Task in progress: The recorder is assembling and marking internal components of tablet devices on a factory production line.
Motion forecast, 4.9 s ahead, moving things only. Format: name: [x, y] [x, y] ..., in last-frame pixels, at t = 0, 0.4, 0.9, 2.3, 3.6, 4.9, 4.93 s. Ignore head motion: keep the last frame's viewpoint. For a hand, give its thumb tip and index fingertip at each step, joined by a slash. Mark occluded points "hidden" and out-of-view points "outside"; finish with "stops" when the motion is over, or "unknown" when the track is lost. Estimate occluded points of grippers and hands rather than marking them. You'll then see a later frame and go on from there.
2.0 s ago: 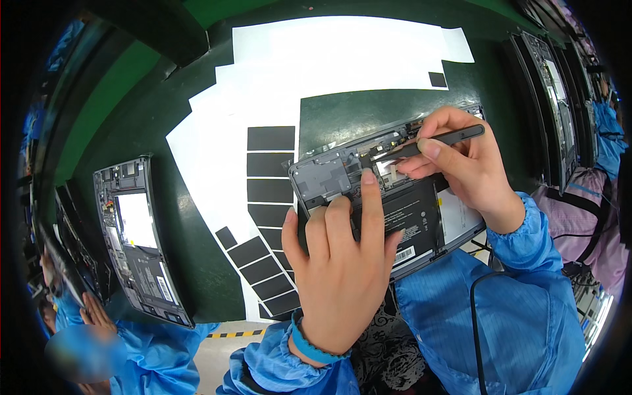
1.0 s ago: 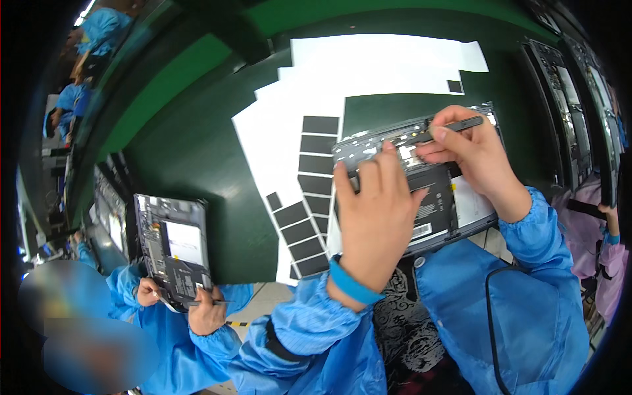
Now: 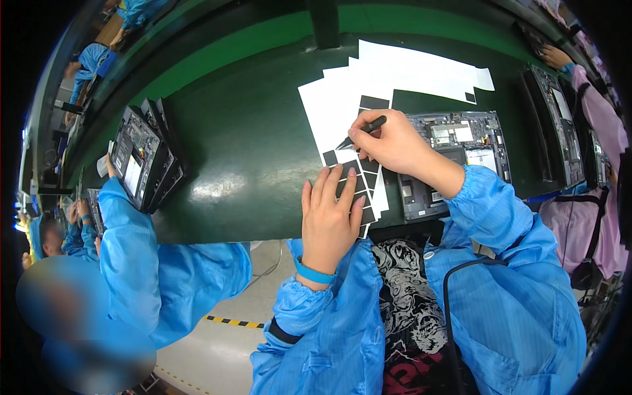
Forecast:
black tweezers: [362, 131] [363, 136] [368, 139] [397, 134] [503, 130] stops
small black sticker: [331, 158] [330, 158] [330, 159] [351, 149] [477, 133] stops
right hand: [353, 134]/[352, 137] [354, 138]/[348, 136] [359, 140]/[351, 139] [386, 132]/[374, 123] [501, 128]/[497, 127] stops

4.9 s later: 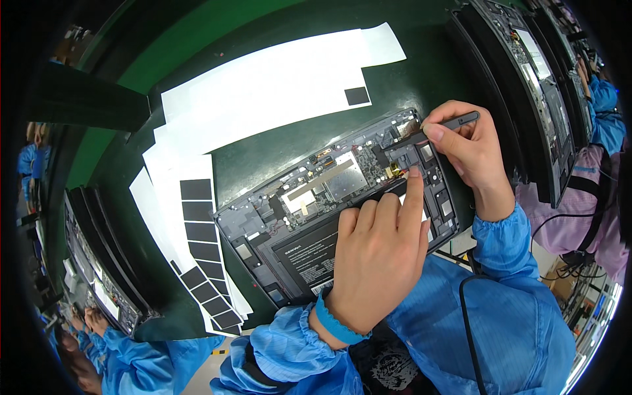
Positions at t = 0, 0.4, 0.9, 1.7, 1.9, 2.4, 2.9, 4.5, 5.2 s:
black tweezers: [433, 130] [434, 132] [432, 131] [467, 97] [475, 124] [434, 52] [410, 70] stops
left hand: [420, 225]/[413, 172] [419, 223]/[412, 174] [405, 212]/[396, 159] [395, 255]/[392, 207] [260, 317]/[242, 296] [225, 302]/[200, 270] [387, 144]/[360, 105] unknown
right hand: [427, 129]/[425, 125] [427, 129]/[426, 127] [424, 130]/[424, 128] [471, 89]/[453, 87] [486, 107]/[460, 109] [431, 31]/[420, 46] [391, 68]/[392, 76] [391, 70]/[391, 76] [391, 69]/[382, 69]

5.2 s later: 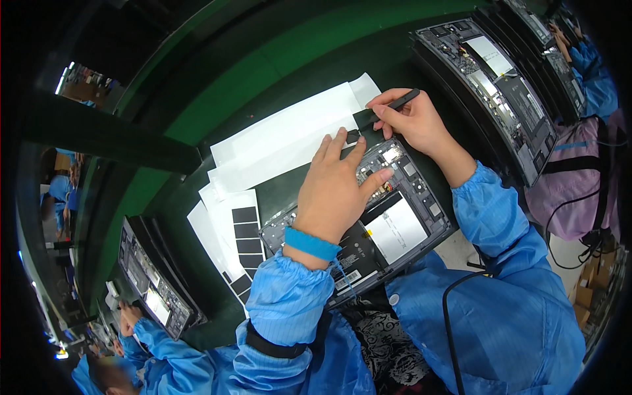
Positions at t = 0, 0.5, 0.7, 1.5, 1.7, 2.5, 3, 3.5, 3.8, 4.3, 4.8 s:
black tweezers: [390, 107] [398, 103] [400, 101] [390, 157] [376, 162] [377, 169] [379, 168] [378, 167] [378, 164] [391, 143] [451, 191]
small black sticker: [353, 136] [350, 128] [349, 125] [335, 191] [333, 189] [337, 185] [338, 185] [338, 184] hidden hidden hidden
left hand: [386, 173]/[360, 142] [388, 167]/[359, 141] [385, 164]/[358, 141] [326, 190]/[326, 199] [324, 187]/[322, 199] [326, 189]/[321, 198] [328, 190]/[321, 199] [330, 187]/[318, 197] [327, 186]/[304, 204] [335, 177]/[308, 192] [303, 310]/[280, 287]
right hand: [376, 109]/[370, 110] [386, 99]/[377, 95] [396, 94]/[384, 91] [376, 164]/[369, 165] [362, 170]/[359, 170] [361, 178]/[359, 175] [363, 176]/[362, 175] [362, 176]/[361, 175] [362, 174]/[360, 171] [371, 149]/[369, 152] [443, 191]/[433, 170]

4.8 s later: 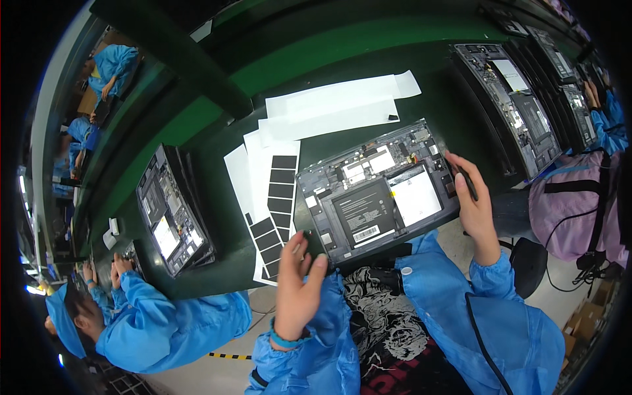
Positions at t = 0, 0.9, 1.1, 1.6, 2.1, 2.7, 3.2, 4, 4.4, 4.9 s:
black tweezers: [464, 176] [463, 194] [476, 185] [444, 178] [454, 176] [155, 148] [149, 135] [379, 198] [449, 197] [495, 195]
open tablet with exposed batteries: [377, 191] [363, 192] [357, 112] [314, 33] [275, 50] stops
open tablet with exposed batteries: [170, 210] [170, 210] [170, 210] [170, 210] [170, 210] [171, 213] [172, 211] [219, 243] [353, 227] [400, 213]
left hand: [318, 258]/[300, 234] [309, 228]/[311, 207] [275, 130]/[290, 120] [272, 36]/[277, 40] [231, 190]/[236, 207] [197, 248]/[211, 245] [197, 253]/[212, 252] [306, 282]/[261, 248] [271, 244]/[301, 211] [330, 269]/[328, 237]
right hand: [458, 174]/[451, 156] [457, 193]/[452, 178] [467, 187]/[467, 169] [439, 182]/[437, 168] [449, 175]/[442, 164] [154, 162]/[151, 151] [150, 145]/[149, 143] [348, 191]/[358, 173] [474, 142]/[457, 131] [486, 184]/[488, 177]

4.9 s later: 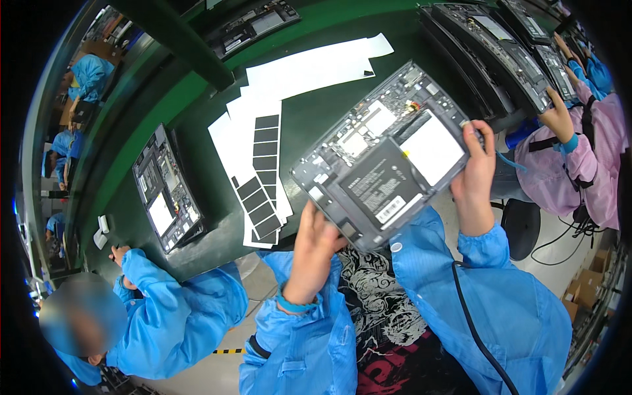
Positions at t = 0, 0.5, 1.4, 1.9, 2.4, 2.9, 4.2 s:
black tweezers: [478, 136] [453, 148] [297, 139] [258, 162] [266, 147] [369, 86] [368, 99]
open tablet with exposed batteries: [385, 156] [366, 140] [355, 139] stops
small black sticker: [235, 183] [235, 183] [235, 183] [235, 183] [231, 179] [331, 109] [328, 134]
left hand: [321, 216]/[316, 187] [315, 175]/[298, 159] [289, 217]/[266, 190] [293, 218]/[269, 192] [293, 218]/[268, 190] [340, 176]/[326, 152] [324, 142]/[334, 132]
right hand: [466, 125]/[468, 120] [441, 136]/[444, 131] [281, 140]/[285, 146] [247, 169]/[254, 170] [254, 149]/[252, 143] [359, 82]/[359, 85] [365, 92]/[359, 97]

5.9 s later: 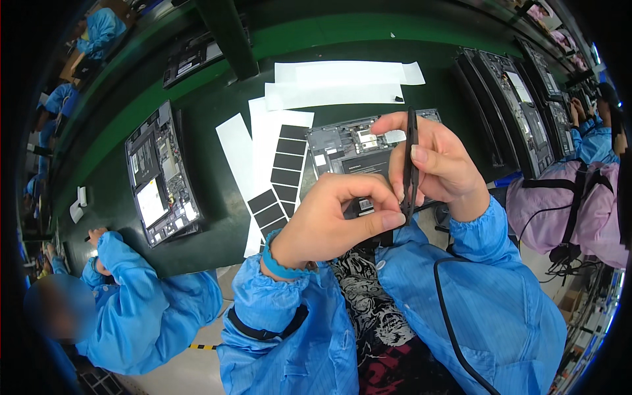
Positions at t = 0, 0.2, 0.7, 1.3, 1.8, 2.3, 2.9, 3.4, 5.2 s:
black tweezers: [410, 166] [438, 143] [456, 160] [434, 152] [435, 153] [435, 154] [431, 155] [424, 115] [395, 120]
small black sticker: hidden hidden [364, 165] [371, 162] [372, 161] [373, 161] [374, 162] [385, 124] [354, 133]
left hand: [399, 219]/[396, 215] [382, 198]/[381, 193] [353, 165]/[360, 159] [357, 164]/[366, 158] [360, 163]/[368, 161] [362, 162]/[369, 161] [360, 164]/[369, 158] [322, 159]/[336, 165] [360, 166]/[355, 143]
right hand: [424, 144]/[376, 129] [444, 131]/[420, 137] [457, 150]/[438, 151] [429, 144]/[416, 142] [434, 142]/[419, 144] [433, 144]/[419, 142] [432, 145]/[415, 138] [421, 106]/[406, 101] [386, 118]/[381, 123]

